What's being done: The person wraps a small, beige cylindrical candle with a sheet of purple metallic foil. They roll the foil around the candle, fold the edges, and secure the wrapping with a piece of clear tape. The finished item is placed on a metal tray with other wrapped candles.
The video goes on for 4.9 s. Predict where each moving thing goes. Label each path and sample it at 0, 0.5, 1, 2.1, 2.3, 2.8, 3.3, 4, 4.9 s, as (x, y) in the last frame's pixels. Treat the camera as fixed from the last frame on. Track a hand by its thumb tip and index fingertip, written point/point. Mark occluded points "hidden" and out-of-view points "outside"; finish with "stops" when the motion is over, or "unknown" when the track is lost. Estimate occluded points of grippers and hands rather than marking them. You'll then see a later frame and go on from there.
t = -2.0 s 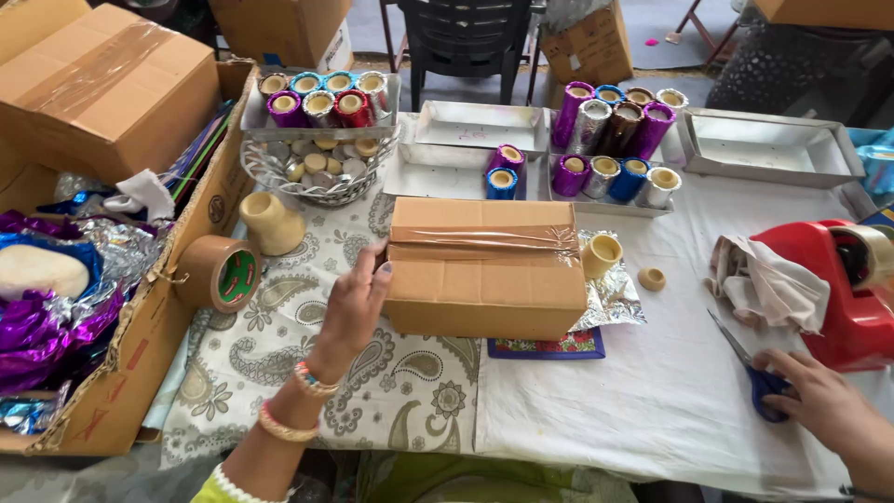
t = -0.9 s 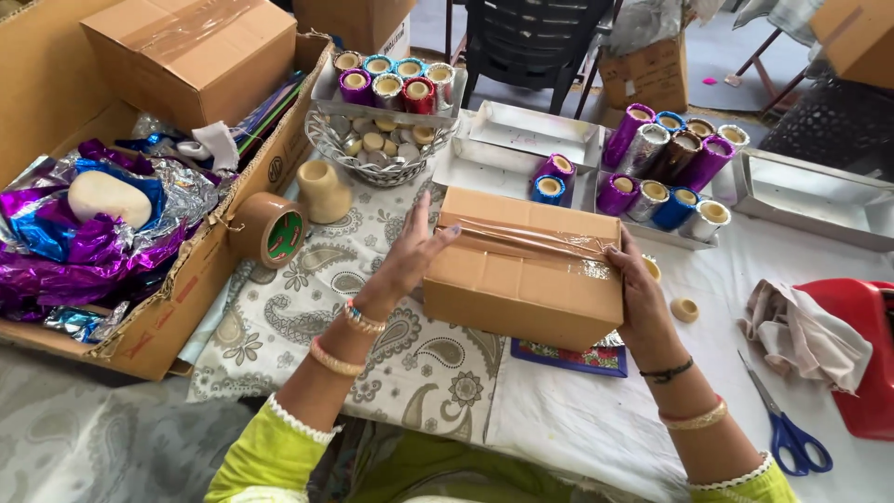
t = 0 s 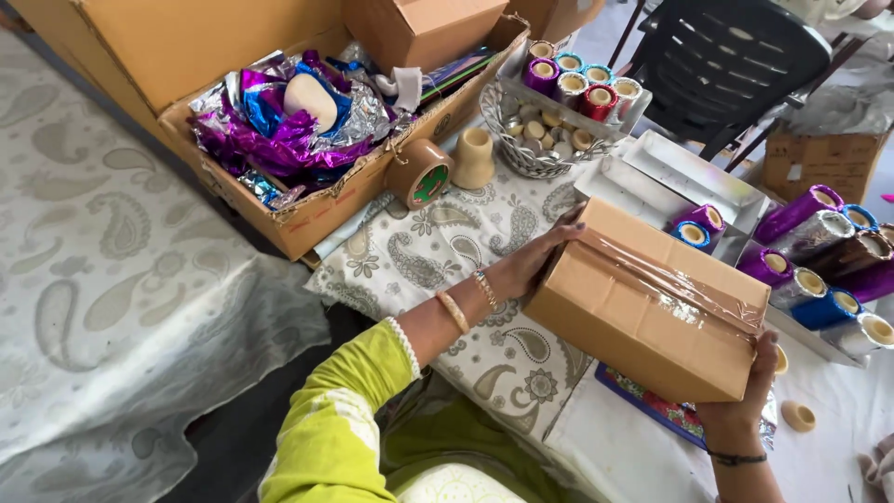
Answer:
taped cardboard box: (648, 299) (654, 317) (639, 313) (536, 242) (493, 227) (110, 199) (94, 267) (174, 229) hidden
purple and silver foil sheet: (765, 416) (765, 416) (765, 416) (765, 416) (765, 416) (765, 416) (765, 416) (740, 354) (832, 412)
left hand: (580, 230)/(592, 210) (569, 265)/(573, 215) (557, 257)/(558, 223) (413, 280)/(455, 263) (365, 286)/(401, 265) (50, 356)/(72, 295) (59, 312)/(20, 368) (165, 283)/(117, 289) (860, 344)/(824, 340)
right hand: (769, 333)/(735, 308) (777, 337)/(725, 308) (751, 336)/(704, 316) (721, 290)/(675, 212) (677, 258)/(645, 224) (616, 286)/(605, 266) (622, 285)/(608, 270) (582, 320)/(581, 289) (760, 387)/(785, 345)

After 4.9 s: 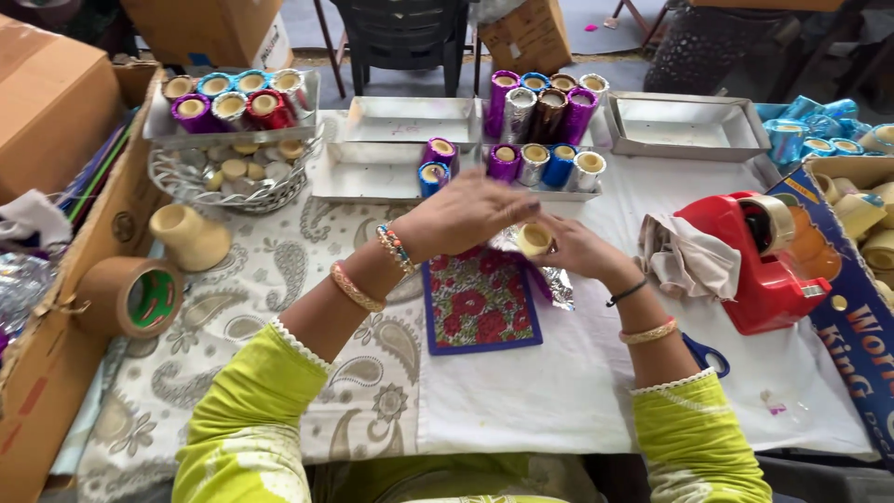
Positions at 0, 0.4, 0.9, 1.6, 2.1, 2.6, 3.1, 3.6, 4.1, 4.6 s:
purple and silver foil sheet: (542, 272) (477, 232) (454, 230) (444, 223) (453, 229) (443, 231) (443, 233) (421, 231) (444, 236) (442, 234)
beige cylindrical candle: (532, 239) (597, 213) (595, 220) (606, 217) stops
purple foil-wrapped candle: (440, 154) (440, 154) (440, 154) (440, 154) (440, 154) (440, 150) (441, 126) (460, 113) stops
blue foil-wrapped candle: (433, 179) (433, 179) (433, 179) (433, 179) (433, 179) (433, 179) (433, 179) (433, 179) (433, 179) (428, 106)
left hand: (531, 204)/(522, 210) (483, 288)/(473, 263) (493, 303)/(507, 260) (496, 300)/(508, 258) (499, 302)/(513, 260) (498, 302)/(513, 260) (503, 304)/(516, 261) stops
right hand: (530, 263)/(524, 219) (582, 234)/(596, 201) (576, 199)/(593, 196) (464, 139)/(455, 135) (485, 97)/(477, 94) (452, 167)/(421, 132) (442, 142)/(430, 106) (457, 122)/(458, 92) (422, 148)/(418, 132) (422, 109)/(427, 83)

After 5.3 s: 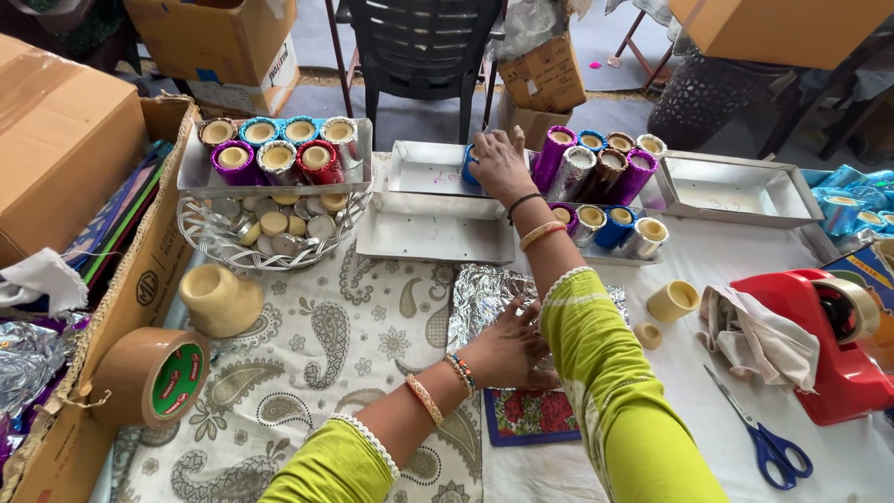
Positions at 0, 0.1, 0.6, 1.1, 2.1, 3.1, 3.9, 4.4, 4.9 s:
purple and silver foil sheet: (514, 319) (514, 316) (534, 330) (527, 326) (536, 324) (537, 346) (540, 310) (543, 310) (540, 341)
rectangular metal tray: (436, 228) (436, 228) (438, 229) (459, 229) (714, 179) (747, 191) stops
left hand: (556, 386)/(552, 341) (556, 382)/(563, 332) (559, 382)/(578, 328) (555, 380)/(563, 333) (556, 371)/(561, 323) (527, 316)/(517, 291) (494, 279)/(489, 271) (493, 291)/(501, 277) (487, 300)/(493, 296)
right hand: (473, 161)/(477, 143) (465, 167)/(475, 132) (452, 267)/(449, 257) (492, 258)/(492, 251) (762, 195)/(748, 196) (594, 288)/(593, 257) (570, 320)/(601, 269) (577, 295)/(588, 276) (573, 306)/(576, 294)

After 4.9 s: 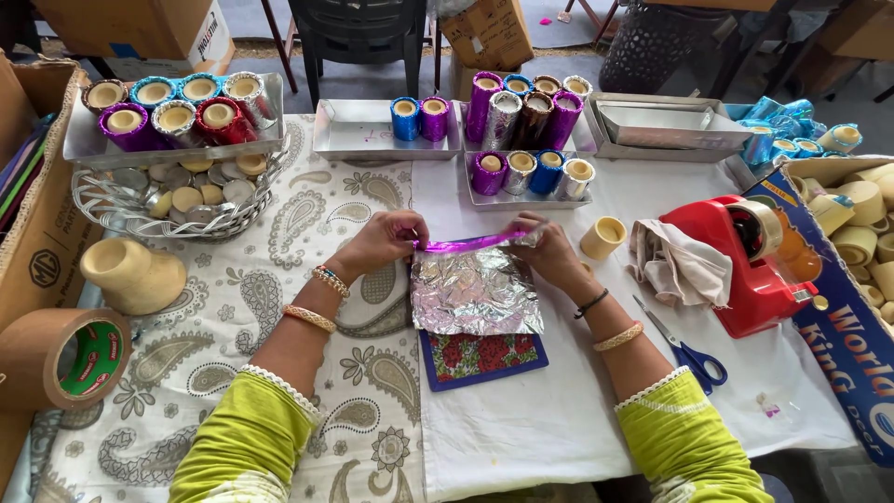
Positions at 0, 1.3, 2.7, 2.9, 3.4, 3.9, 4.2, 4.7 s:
silver foil-wrapped candle: (576, 177) (366, 102) (373, 116) stops
left hand: (420, 249)/(425, 243) (427, 256)/(430, 255) (412, 247)/(424, 243) (413, 248)/(420, 247) (415, 241)/(420, 236) (410, 250)/(422, 252) (434, 259)/(419, 252) (449, 300)/(443, 253)
right hand: (504, 247)/(507, 235) (357, 123)/(356, 88) (489, 261)/(479, 246) (494, 256)/(489, 246) (504, 247)/(499, 233) (511, 238)/(501, 231) (487, 272)/(489, 249) (500, 253)/(502, 223)

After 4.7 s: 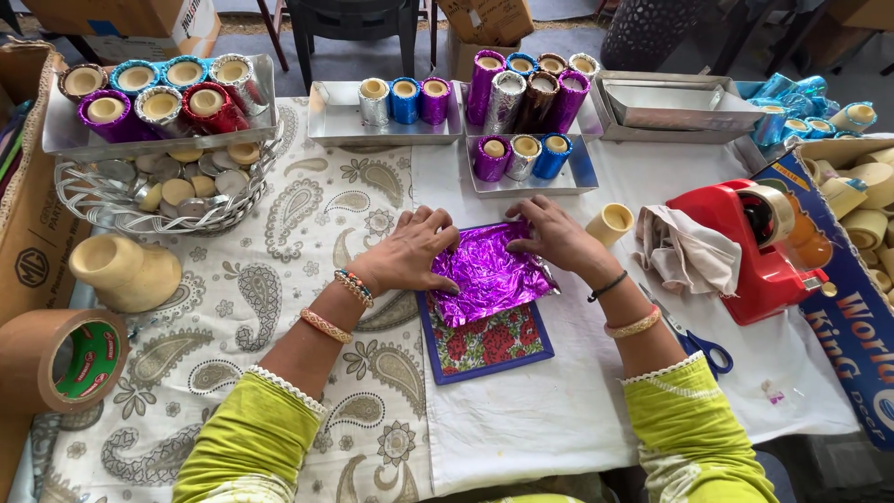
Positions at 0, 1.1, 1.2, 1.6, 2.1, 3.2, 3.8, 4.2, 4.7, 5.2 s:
purple and silver foil sheet: (489, 272) (489, 245) (488, 244) (481, 259) (494, 245) (479, 261) (474, 270) (471, 267) (469, 260) (463, 245)
beige cylindrical candle: (609, 224) (609, 224) (609, 224) (609, 224) (609, 224) (607, 224) (480, 257) (472, 262) (469, 263) (462, 258)
left hand: (457, 295)/(449, 247) (432, 255)/(460, 228) (427, 258)/(452, 235) (455, 259)/(480, 248) (473, 277)/(482, 212) (448, 313)/(476, 280) (438, 312)/(466, 286) (438, 322)/(452, 293) (454, 310)/(452, 309) (438, 252)/(442, 242)
right hand: (508, 245)/(510, 215) (518, 225)/(514, 191) (517, 224)/(514, 189) (507, 232)/(502, 196) (492, 249)/(505, 230) (595, 245)/(605, 205) (474, 282)/(481, 234) (470, 285)/(456, 247) (480, 281)/(464, 256) (474, 271)/(463, 247)

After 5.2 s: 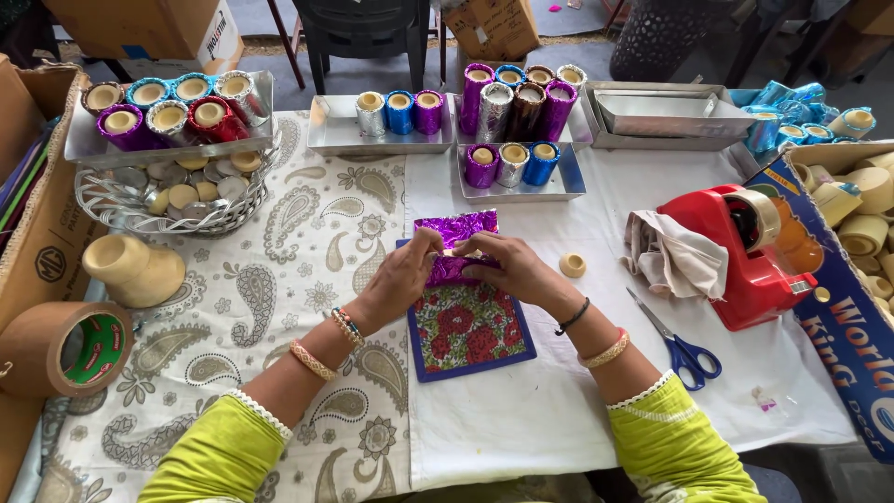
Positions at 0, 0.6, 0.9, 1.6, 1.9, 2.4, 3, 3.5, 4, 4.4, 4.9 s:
beige cylindrical candle: (454, 260) (455, 259) (454, 258) (456, 258) (464, 259) (463, 260) (477, 264) (475, 267) (473, 267) (478, 264) (469, 266)
piece of clear tape: hidden hidden hidden hidden hidden hidden hidden (775, 258) (783, 263) (793, 273) (797, 314)
left hand: (432, 255)/(434, 244) (428, 238)/(421, 234) (439, 256)/(432, 251) (416, 245)/(428, 242) (445, 274)/(459, 258) (455, 270)/(460, 262) (454, 272)/(457, 266) stops
right hand: (465, 273)/(455, 249) (467, 255)/(457, 245) (467, 256)/(459, 244) (468, 253)/(462, 242) (469, 251)/(463, 243) (480, 236)/(486, 228) (772, 236)/(782, 239) (792, 265)/(788, 267) (805, 266)/(802, 270) (816, 279)/(837, 275) (791, 307)/(816, 315)

